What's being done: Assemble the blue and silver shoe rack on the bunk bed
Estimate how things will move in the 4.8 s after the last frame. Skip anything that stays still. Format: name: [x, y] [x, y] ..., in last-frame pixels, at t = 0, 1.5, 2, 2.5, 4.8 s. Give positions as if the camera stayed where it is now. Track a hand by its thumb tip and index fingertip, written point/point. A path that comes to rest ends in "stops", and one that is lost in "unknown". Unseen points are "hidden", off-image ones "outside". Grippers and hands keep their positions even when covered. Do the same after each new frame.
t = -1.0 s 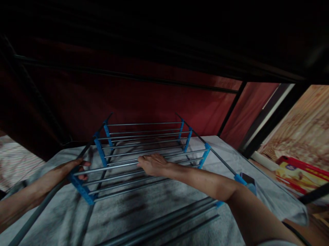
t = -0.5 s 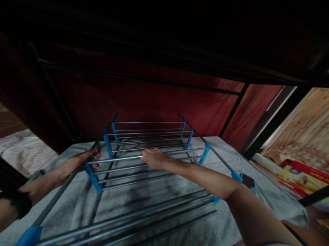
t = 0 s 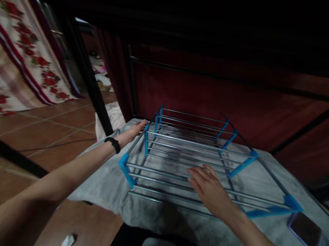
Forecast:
blue and silver shoe rack: [190, 157] [185, 161] [191, 153] [190, 154] [185, 151]
left hand: [146, 119]/[147, 126] [129, 149]/[138, 158] unknown
right hand: [190, 178]/[185, 172] [182, 184]/[182, 183] [180, 181]/[183, 180] [180, 183]/[182, 181] [289, 182]/[285, 180]

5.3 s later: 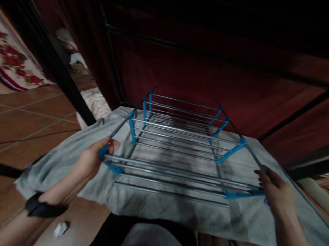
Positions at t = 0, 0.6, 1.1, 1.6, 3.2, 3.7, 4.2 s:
silver metal rod: [170, 194] [174, 201] [172, 196] [171, 197] [163, 189] [163, 186] [172, 185]
left hand: [112, 140]/[117, 146] [103, 140]/[119, 146] [109, 171]/[114, 170] [116, 180]/[119, 179] unknown

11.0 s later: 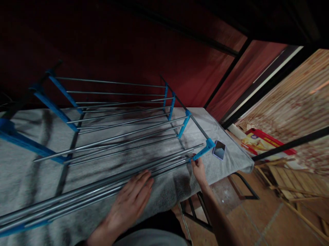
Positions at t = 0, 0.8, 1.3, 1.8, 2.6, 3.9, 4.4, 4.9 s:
blue and silver shoe rack: [131, 137] [130, 135] [130, 136] [130, 136] [131, 137] [127, 136] [122, 129] [124, 128]
left hand: [146, 191]/[154, 182] [185, 164]/[189, 158] [186, 163]/[190, 157] [184, 171]/[191, 163] [189, 157]/[193, 155] outside [35, 89]/[47, 97] [24, 86]/[60, 100]
right hand: [192, 160]/[192, 156] [195, 156]/[194, 152] [196, 155]/[195, 153] [210, 155]/[212, 143] [215, 143]/[203, 141] [161, 98]/[160, 98] [105, 110]/[102, 108] [102, 109]/[102, 111]

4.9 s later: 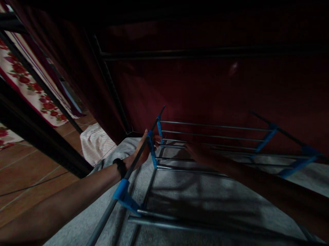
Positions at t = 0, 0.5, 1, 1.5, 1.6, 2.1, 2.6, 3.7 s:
left hand: [147, 130]/[161, 140] [148, 131]/[154, 135] [151, 131]/[155, 137] [150, 131]/[154, 141] [149, 131]/[153, 141] [150, 132]/[153, 143] [154, 141]/[157, 148] [155, 144]/[158, 153]
right hand: [186, 150]/[184, 150] [186, 150]/[184, 149] [187, 145]/[187, 146] [186, 148]/[186, 148] [186, 148]/[186, 148] [186, 147]/[187, 147] [183, 167]/[176, 160] [178, 158]/[177, 158]

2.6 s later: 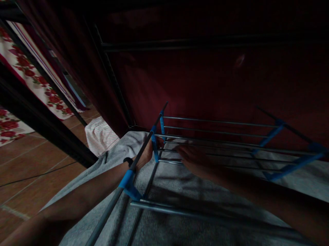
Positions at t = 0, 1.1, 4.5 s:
blue and silver shoe rack: [213, 181] [209, 182] [196, 164]
left hand: [155, 134]/[159, 142] [157, 137]/[160, 146] [274, 151]/[275, 152]
right hand: [184, 160]/[177, 154] [179, 152]/[178, 151] [302, 141]/[295, 147]

